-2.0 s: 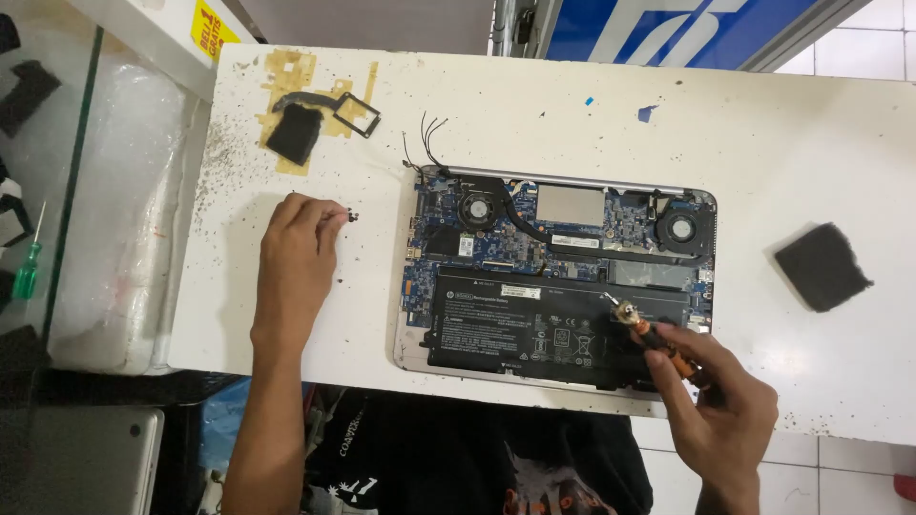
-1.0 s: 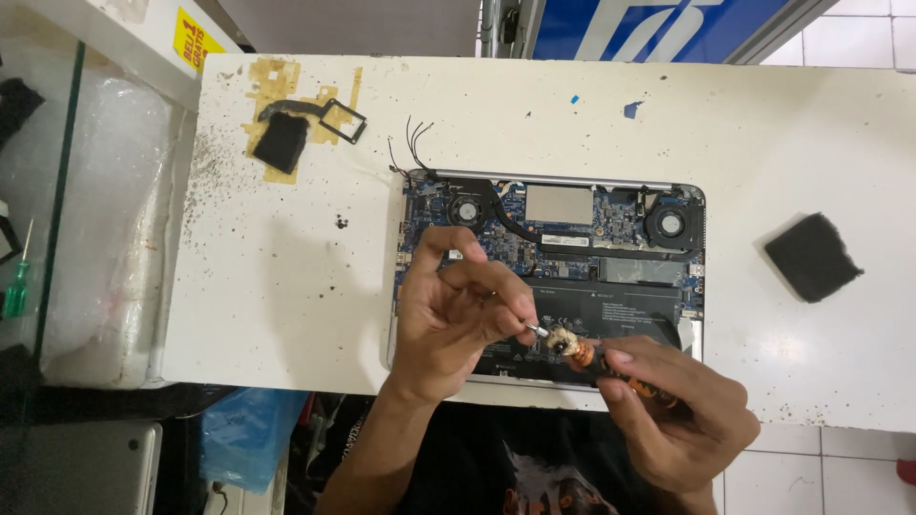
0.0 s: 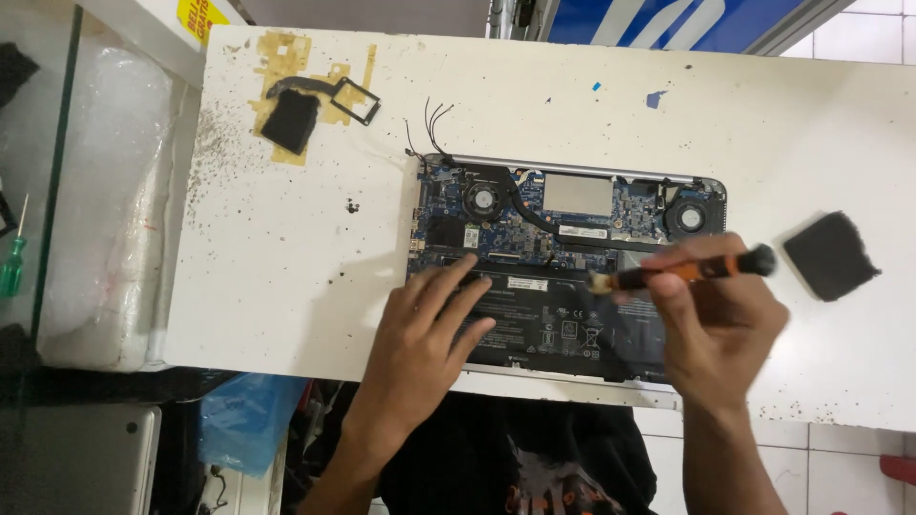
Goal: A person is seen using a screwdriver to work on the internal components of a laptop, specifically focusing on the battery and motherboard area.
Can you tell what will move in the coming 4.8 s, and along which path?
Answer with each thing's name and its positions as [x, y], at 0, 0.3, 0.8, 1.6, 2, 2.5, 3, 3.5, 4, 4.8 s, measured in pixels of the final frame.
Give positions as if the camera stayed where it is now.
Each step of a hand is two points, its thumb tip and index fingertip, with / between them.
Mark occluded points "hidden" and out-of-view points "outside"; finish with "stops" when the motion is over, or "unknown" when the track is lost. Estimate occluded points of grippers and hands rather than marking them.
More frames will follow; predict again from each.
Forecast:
orange and black screwdriver: [678, 272] [550, 231] [514, 236] hidden hidden hidden hidden hidden hidden hidden
left hand: [490, 325]/[486, 278] [497, 329]/[488, 284] [492, 327]/[483, 283] [495, 332]/[487, 282] [486, 340]/[487, 288] [480, 338]/[489, 289] [478, 341]/[487, 290] [491, 342]/[485, 289] [293, 246]/[290, 225] [335, 217]/[336, 210]
right hand: [660, 279]/[650, 273] [538, 235]/[530, 231] [506, 241]/[503, 235] [488, 257]/[470, 250] [500, 258]/[505, 260] [485, 261]/[503, 266] [481, 272]/[492, 298] [479, 244]/[483, 262] [486, 264]/[490, 270] [466, 250]/[478, 252]

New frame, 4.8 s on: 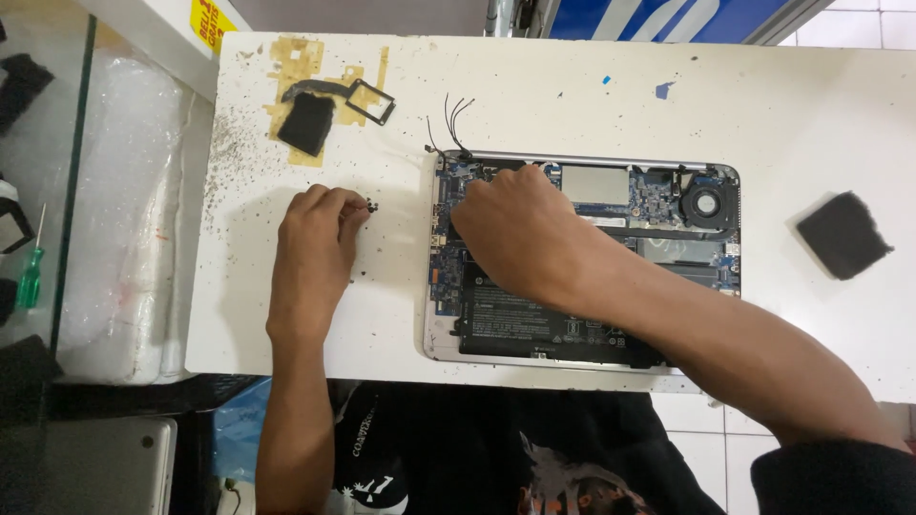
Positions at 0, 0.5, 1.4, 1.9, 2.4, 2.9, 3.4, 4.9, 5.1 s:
orange and black screwdriver: hidden hidden [637, 325] [646, 344] [632, 341] [627, 345] [577, 303] [455, 332] hidden
tiny black screw: hidden hidden [579, 306] [585, 334] [560, 334] [551, 333] [486, 295] hidden hidden
left hand: [361, 211]/[360, 204] [369, 212]/[362, 216] [567, 320]/[529, 263] [582, 349]/[542, 277] [563, 346]/[522, 285] [559, 340]/[502, 297] [442, 317]/[432, 305] [463, 351]/[448, 332] [464, 354]/[446, 334]
right hand: [494, 237]/[505, 239] [490, 229]/[506, 236] [616, 332]/[630, 311] [617, 354]/[634, 328] [605, 353]/[614, 324] [594, 355]/[612, 328] [572, 325]/[571, 295] [454, 326]/[450, 325] [462, 334]/[442, 332]

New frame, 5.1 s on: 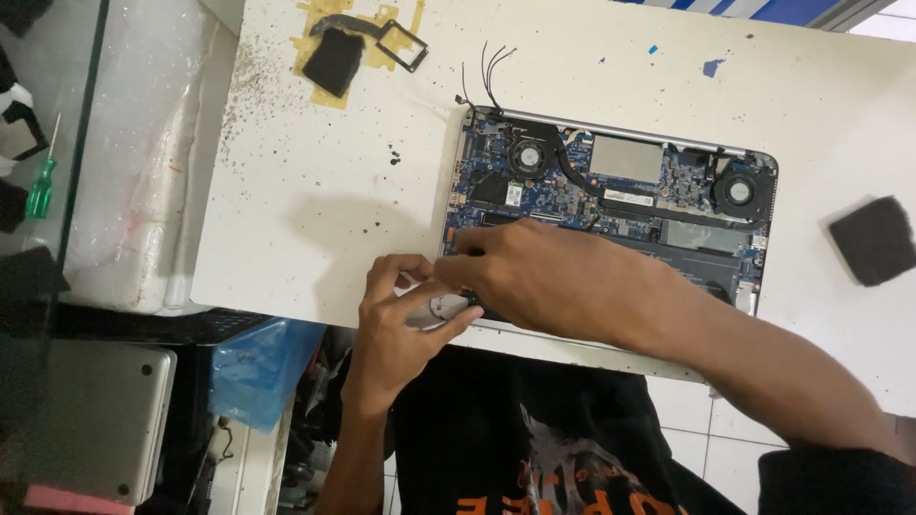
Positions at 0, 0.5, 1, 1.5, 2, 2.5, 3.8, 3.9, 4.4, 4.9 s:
orange and black screwdriver: hidden hidden hidden hidden hidden hidden [629, 273] [648, 285] [690, 289] [677, 289]
tiny black screw: hidden hidden hidden hidden hidden hidden [510, 247] [560, 260] [616, 262] [619, 252]
left hand: [475, 313]/[459, 290] [458, 309]/[453, 293] [455, 313]/[459, 290] [369, 152]/[375, 139] [389, 145]/[394, 144] [369, 138]/[365, 148] [487, 254]/[493, 247] [539, 263]/[545, 264] [607, 263]/[609, 257] [614, 250]/[620, 252]
right hand: [478, 289]/[458, 284] [461, 293]/[473, 309] [469, 293]/[471, 294] [460, 301]/[456, 304] [463, 308]/[453, 334] [448, 315]/[445, 330] [605, 295]/[604, 260] [622, 299]/[624, 263] [669, 301]/[681, 271] [650, 294]/[661, 259]

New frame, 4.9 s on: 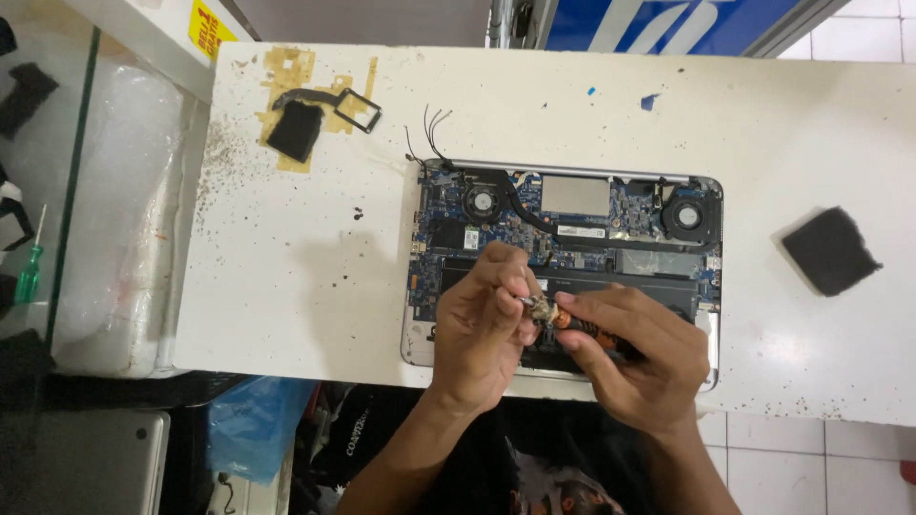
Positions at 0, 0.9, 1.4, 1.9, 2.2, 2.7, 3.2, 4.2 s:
orange and black screwdriver: [584, 328] [554, 380] [537, 375] hidden hidden hidden hidden hidden
left hand: [513, 298]/[525, 298] [506, 347]/[496, 323] [504, 350]/[493, 325] [498, 347]/[490, 329] [499, 350]/[492, 328] [434, 327]/[449, 309] [432, 364]/[419, 332] [474, 362]/[485, 279]
right hand: [559, 335]/[568, 300] [555, 402]/[565, 397] [537, 399]/[541, 385] [500, 373]/[527, 379] [541, 374]/[502, 376] [529, 382]/[535, 390] [523, 396]/[516, 393] [514, 393]/[516, 381]

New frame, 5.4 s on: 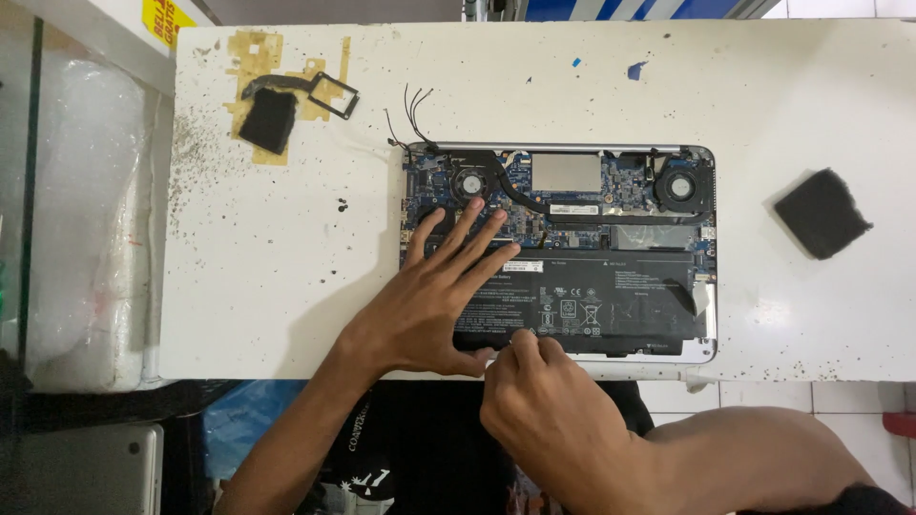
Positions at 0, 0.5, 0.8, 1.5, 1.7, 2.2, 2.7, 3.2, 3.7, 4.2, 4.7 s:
orange and black screwdriver: hidden [625, 320] [787, 272] [765, 274] [755, 276] [752, 296] [752, 330] [773, 338] [781, 348] [894, 412] [758, 371]
tiny black screw: hidden hidden hidden hidden hidden hidden [698, 294] [715, 299] [721, 307] [754, 353] [683, 352]
left hand: [507, 358]/[519, 243] [545, 374]/[529, 247] [605, 367]/[622, 287] [336, 222]/[333, 208] [340, 215]/[342, 205] [348, 191]/[353, 187] [689, 291]/[693, 289] [705, 298]/[705, 295] [708, 306]/[713, 299] [684, 351]/[686, 323] [666, 360]/[666, 328]
right hand: [515, 376]/[518, 380] [633, 340]/[640, 325] [785, 283]/[792, 281] [763, 281]/[779, 274] [755, 284]/[770, 277] [734, 298]/[746, 289] [743, 333]/[777, 320] [758, 343]/[794, 326] [772, 356]/[788, 327] [848, 406]/[891, 401] [743, 370]/[755, 359]

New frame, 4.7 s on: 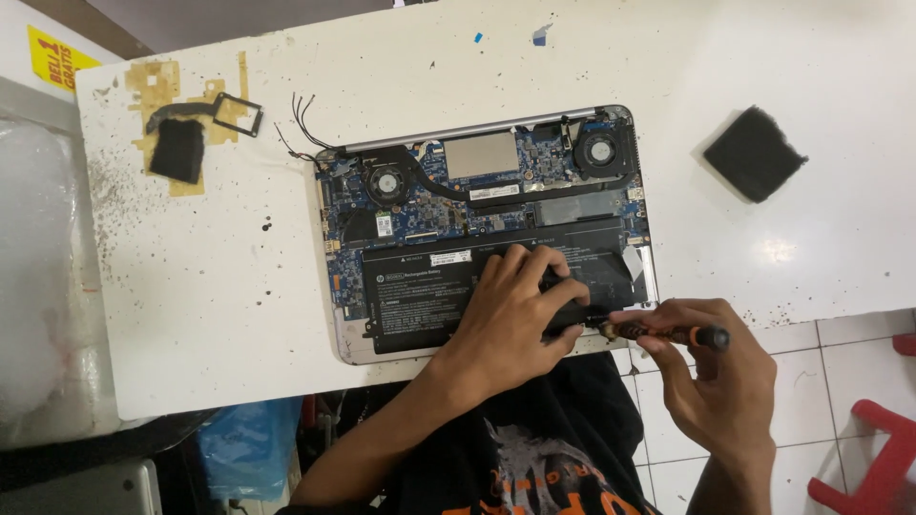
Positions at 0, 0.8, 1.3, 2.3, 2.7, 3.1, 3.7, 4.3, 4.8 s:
orange and black screwdriver: [661, 332] [638, 341] [613, 341] [597, 340] [597, 341] [594, 338] [596, 336] [643, 329] [608, 357]
left hand: [582, 332]/[579, 299] [580, 331]/[577, 301] [576, 334]/[574, 308] [151, 278]/[164, 263] [212, 288]/[216, 271] [238, 244]/[236, 235] [248, 224]/[246, 232] [195, 231]/[197, 238] [474, 313]/[489, 312]
right hand: [647, 333]/[658, 320] [608, 359]/[635, 333] [627, 376]/[629, 357] [630, 363]/[613, 340] [645, 359]/[619, 350] [634, 373]/[601, 332] [629, 360]/[608, 346] [626, 340]/[646, 328] [585, 366]/[617, 336]

